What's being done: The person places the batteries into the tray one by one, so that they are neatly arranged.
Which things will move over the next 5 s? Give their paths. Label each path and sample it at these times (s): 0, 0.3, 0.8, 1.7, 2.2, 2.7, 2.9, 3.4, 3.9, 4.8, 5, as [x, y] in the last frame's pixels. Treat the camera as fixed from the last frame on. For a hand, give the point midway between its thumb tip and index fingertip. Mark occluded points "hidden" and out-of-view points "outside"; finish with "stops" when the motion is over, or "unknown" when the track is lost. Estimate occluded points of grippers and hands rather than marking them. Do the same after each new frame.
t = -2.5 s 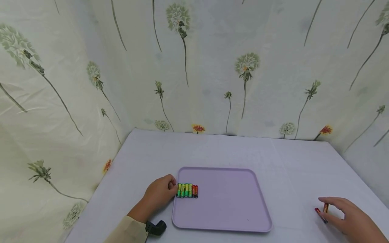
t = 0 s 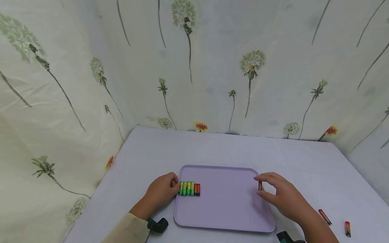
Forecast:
orange and black battery: [260, 186] [255, 183] [248, 180] [236, 179] [231, 178] [224, 180] [221, 182] [217, 184] [214, 186] [207, 187] [205, 187]
right hand: [260, 183] [256, 181] [249, 179] [238, 177] [233, 177] [226, 179] [224, 180] [219, 183] [217, 186] [209, 185] [208, 185]

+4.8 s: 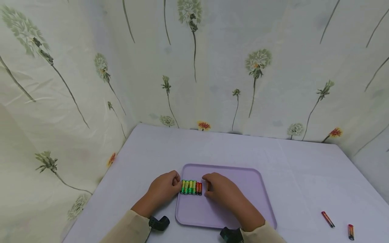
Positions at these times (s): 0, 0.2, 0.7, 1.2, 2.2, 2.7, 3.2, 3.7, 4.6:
right hand: [211, 185] [210, 185] [209, 186] [207, 186] [215, 180] [235, 177] [256, 177] [287, 185] [324, 216]

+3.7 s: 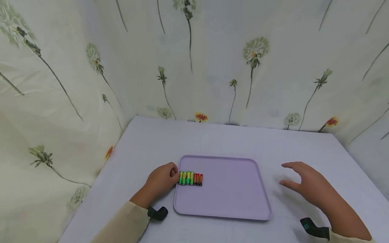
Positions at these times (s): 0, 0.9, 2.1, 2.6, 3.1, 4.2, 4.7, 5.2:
red and black battery: [342, 216] [342, 216] [342, 216] [339, 213] [336, 210] [308, 185] [295, 181] [283, 175]
right hand: [283, 174] [318, 202] unknown

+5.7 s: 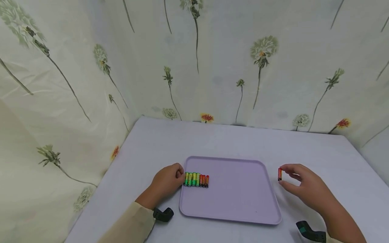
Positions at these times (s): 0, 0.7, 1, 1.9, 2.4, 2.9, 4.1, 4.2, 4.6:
red and black battery: [280, 174] [261, 168] [251, 167] [228, 172] [215, 172] [212, 176] [210, 180] stops
right hand: [283, 174] [266, 167] [257, 167] [233, 171] [221, 171] [219, 175] [217, 178] stops

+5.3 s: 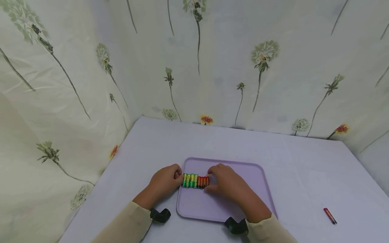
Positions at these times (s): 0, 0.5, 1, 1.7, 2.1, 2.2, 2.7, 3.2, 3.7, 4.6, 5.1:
right hand: [215, 181] [230, 171] [249, 170] [279, 178] [298, 185] [301, 187] [315, 200] [321, 208] [323, 211] [331, 212] [329, 210]

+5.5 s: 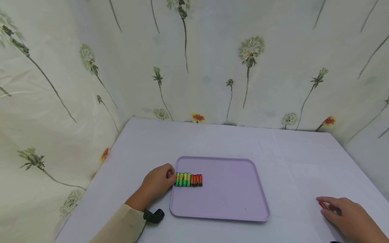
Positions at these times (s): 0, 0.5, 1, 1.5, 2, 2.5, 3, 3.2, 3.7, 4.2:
red and black battery: [323, 207] [323, 209] [317, 202] [308, 192] [291, 187] [278, 178] [265, 167] [260, 165] [245, 162] [237, 162]
right hand: [320, 203] [324, 210] [318, 202] [308, 189] [292, 186] [279, 177] [268, 166] [263, 164] [251, 161] [241, 162]

